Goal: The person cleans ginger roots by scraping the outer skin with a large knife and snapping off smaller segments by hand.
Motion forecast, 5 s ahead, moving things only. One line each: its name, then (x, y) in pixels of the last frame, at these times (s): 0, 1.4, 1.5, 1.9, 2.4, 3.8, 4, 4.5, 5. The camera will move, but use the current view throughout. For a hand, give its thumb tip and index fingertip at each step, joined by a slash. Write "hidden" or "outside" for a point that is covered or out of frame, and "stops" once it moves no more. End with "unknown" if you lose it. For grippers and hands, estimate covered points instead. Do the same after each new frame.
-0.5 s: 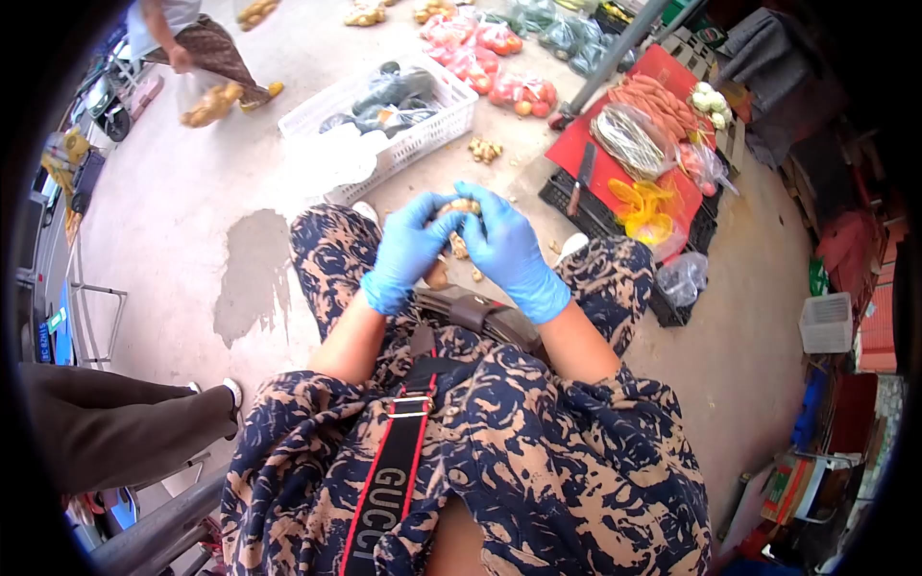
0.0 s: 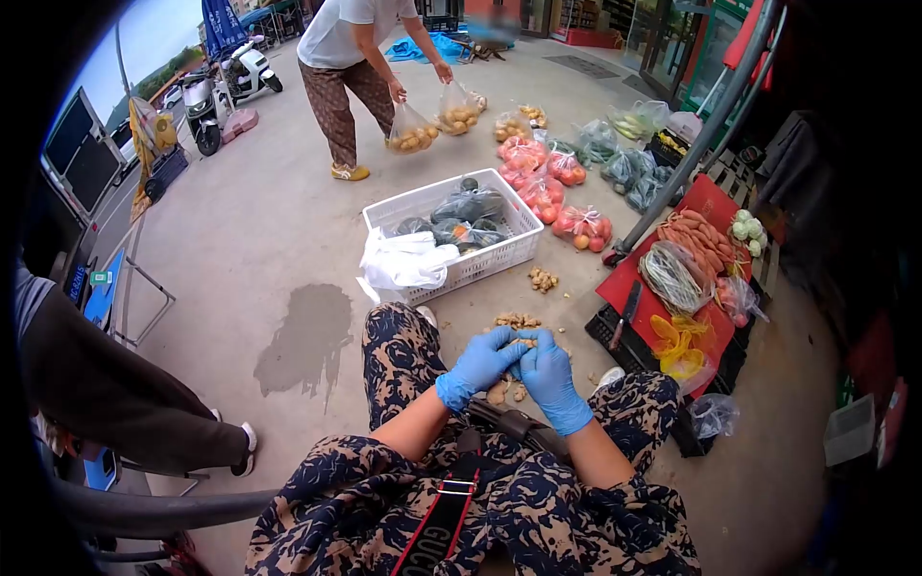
knobby ginger root: (516, 354) (508, 351) (512, 353) (507, 356) (509, 344) (504, 342) (502, 344) (495, 362) (494, 362)
left hand: (525, 345)/(524, 348) (518, 349)/(509, 347) (520, 350)/(511, 348) (512, 347)/(507, 344) (512, 331)/(519, 323) (507, 332)/(511, 321) (511, 335)/(512, 329) (514, 348)/(508, 349) (513, 345)/(513, 346)
right hand: (531, 349)/(528, 336) (518, 353)/(520, 350) (522, 350)/(521, 346) (521, 351)/(516, 347) (537, 325)/(525, 327) (526, 332)/(518, 328) (516, 341)/(514, 332) (514, 355)/(511, 349) (516, 353)/(505, 360)

